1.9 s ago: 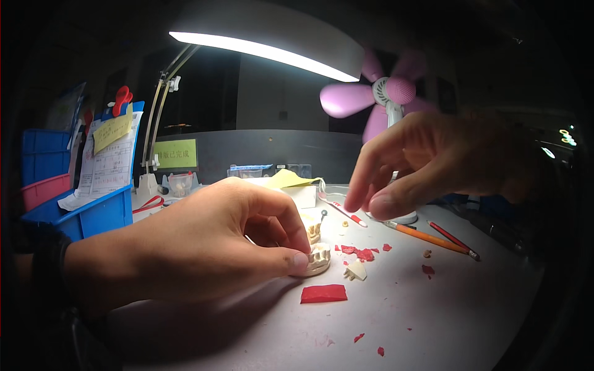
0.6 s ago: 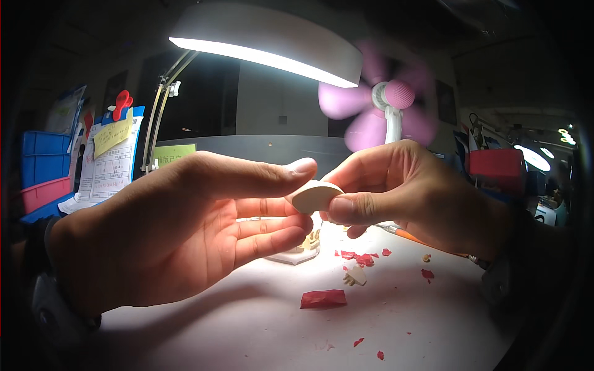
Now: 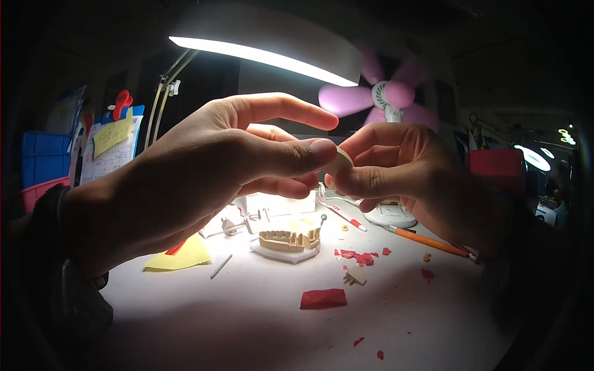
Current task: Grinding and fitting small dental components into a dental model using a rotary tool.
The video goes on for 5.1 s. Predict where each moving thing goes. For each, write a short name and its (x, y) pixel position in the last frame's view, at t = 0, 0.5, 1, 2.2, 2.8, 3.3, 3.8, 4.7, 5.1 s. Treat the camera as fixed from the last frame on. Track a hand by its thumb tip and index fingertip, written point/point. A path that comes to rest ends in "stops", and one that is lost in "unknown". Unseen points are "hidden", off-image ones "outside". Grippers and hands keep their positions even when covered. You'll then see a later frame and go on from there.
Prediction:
small plaster dental arch model: (339, 163) (323, 184) (324, 195) (333, 208) (300, 194) (301, 196) (265, 272) (301, 276) (311, 273)
red articulating paper strip: (323, 299) (323, 299) (323, 299) (323, 299) (323, 299) (323, 299) (323, 299) (321, 269) (313, 236)
left hand: (345, 159)/(327, 135) (328, 180)/(312, 164) (323, 183)/(316, 174) (310, 195)/(321, 198) (269, 179)/(312, 200) (279, 180)/(315, 197) (262, 250)/(272, 240) (287, 286)/(283, 273) (303, 291)/(297, 273)
right hand: (339, 182)/(330, 171) (337, 211)/(327, 192) (339, 218)/(326, 201) (322, 236)/(326, 213) (330, 202)/(318, 194) (328, 200)/(317, 193) (472, 24)/(444, 7) (343, 275)/(341, 267) (325, 257)/(332, 246)

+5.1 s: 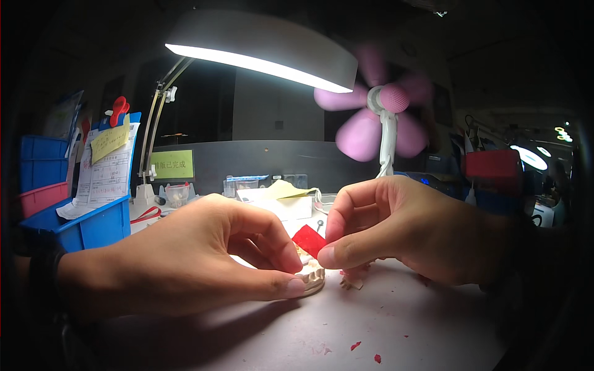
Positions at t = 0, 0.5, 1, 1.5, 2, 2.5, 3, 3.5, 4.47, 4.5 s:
red articulating paper strip: (310, 241) (315, 258) (312, 272) (313, 277) (311, 274) (311, 276) stops
left hand: (301, 295)/(295, 278) (303, 292)/(292, 278) (302, 295)/(291, 282) (298, 290)/(285, 284) (299, 288)/(289, 275) (302, 287)/(288, 280) (306, 295)/(287, 289) (298, 294)/(290, 281) (306, 298)/(293, 287) (305, 297)/(293, 287)
right hand: (322, 262)/(329, 250) (326, 279)/(319, 241) (324, 293)/(308, 253) (322, 298)/(306, 256) (318, 297)/(304, 257) (319, 298)/(307, 258) (318, 303)/(306, 265) (321, 301)/(306, 263) (320, 305)/(308, 269) (320, 304)/(308, 269)

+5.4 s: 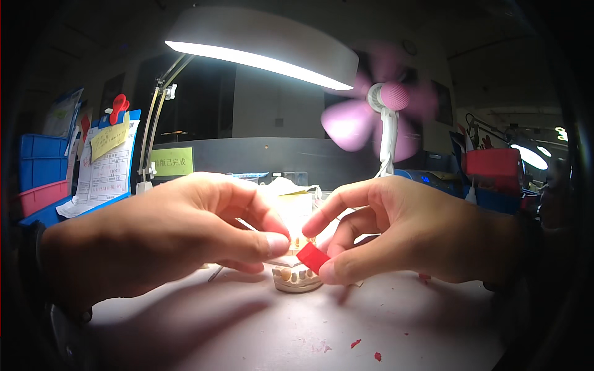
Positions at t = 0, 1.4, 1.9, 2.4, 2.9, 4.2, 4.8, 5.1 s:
red articulating paper strip: (313, 257) (345, 297) stops
black rotary grinding handpiece: hidden (468, 158) (436, 163) (445, 168) (446, 168) (446, 169) (478, 178) (495, 207)
small yellowish dental crown: hidden (297, 192) (310, 199) (312, 200) (310, 200) (311, 202) hidden hidden
left hand: (291, 248)/(279, 243) (284, 187)/(295, 190) (297, 196)/(309, 197) (297, 205)/(310, 203) (299, 213)/(305, 212) (302, 236)/(295, 230) (297, 244)/(286, 237) (300, 276)/(292, 270)
right hand: (333, 282)/(315, 245) (476, 112)/(467, 160) (403, 105)/(359, 156) (414, 127)/(372, 162) (394, 138)/(362, 161) (397, 137)/(362, 164) (455, 162)/(473, 187) (488, 208)/(490, 215)

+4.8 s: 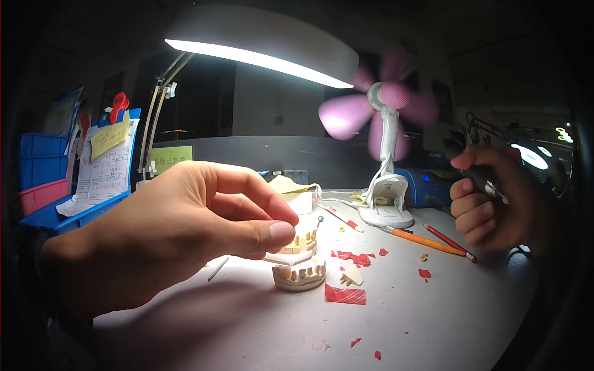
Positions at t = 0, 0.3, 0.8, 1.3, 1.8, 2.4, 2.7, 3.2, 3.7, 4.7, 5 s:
small plaster dental arch model: (299, 275) (305, 273) (307, 272) (307, 272) (290, 198) (304, 199) (300, 188) (300, 190) (304, 200) stops
black rotary grinding handpiece: (477, 174) (495, 203) (489, 229) (483, 228) hidden hidden hidden hidden hidden hidden hidden
left hand: (299, 239)/(288, 232) (302, 271)/(294, 266) (307, 282)/(295, 268) (308, 282)/(296, 263) (293, 173)/(280, 185) (313, 206)/(292, 200) (317, 187)/(285, 179) (312, 188)/(285, 180) (307, 197)/(287, 182) stops
right hand: (455, 158)/(472, 183) (487, 204)/(489, 211) (481, 230)/(484, 235) (477, 229)/(489, 217) (294, 235)/(297, 215) (302, 235)/(306, 221) (300, 224)/(302, 215) (299, 223)/(303, 215) (302, 231)/(303, 218) stops

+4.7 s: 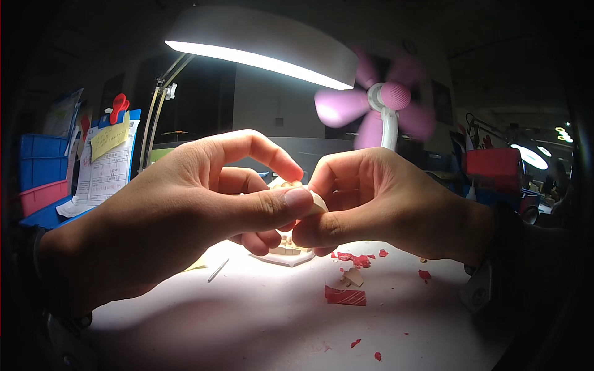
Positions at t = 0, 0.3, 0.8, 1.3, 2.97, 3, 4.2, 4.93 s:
small plaster dental arch model: (306, 199) (306, 200) (306, 202) (306, 207) (295, 282) stops
left hand: (314, 197)/(292, 181) (314, 198)/(292, 184) (314, 201)/(290, 191) (318, 234)/(294, 215) (282, 252)/(275, 236) (284, 258)/(278, 241) (277, 250)/(270, 240) (281, 261)/(276, 245)
right hand: (305, 230)/(306, 220) (306, 233)/(305, 221) (306, 234)/(302, 222) (304, 241)/(300, 227) (321, 242)/(321, 242) (321, 244)/(321, 243) (321, 292)/(315, 271) (319, 245)/(313, 241)

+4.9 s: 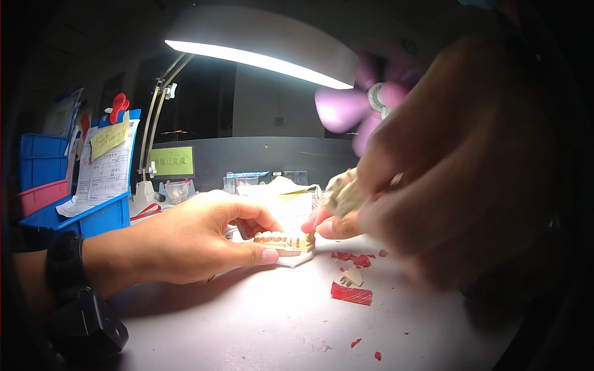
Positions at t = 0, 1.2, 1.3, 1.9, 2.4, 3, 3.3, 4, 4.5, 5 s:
right hand: (320, 242)/(313, 239) (322, 239)/(317, 236) (321, 239)/(316, 236) (321, 239)/(316, 236) (326, 193)/(314, 195) (332, 182)/(335, 195) (324, 194)/(328, 205) (320, 204)/(326, 216) (320, 208)/(326, 218) (320, 210)/(327, 220)

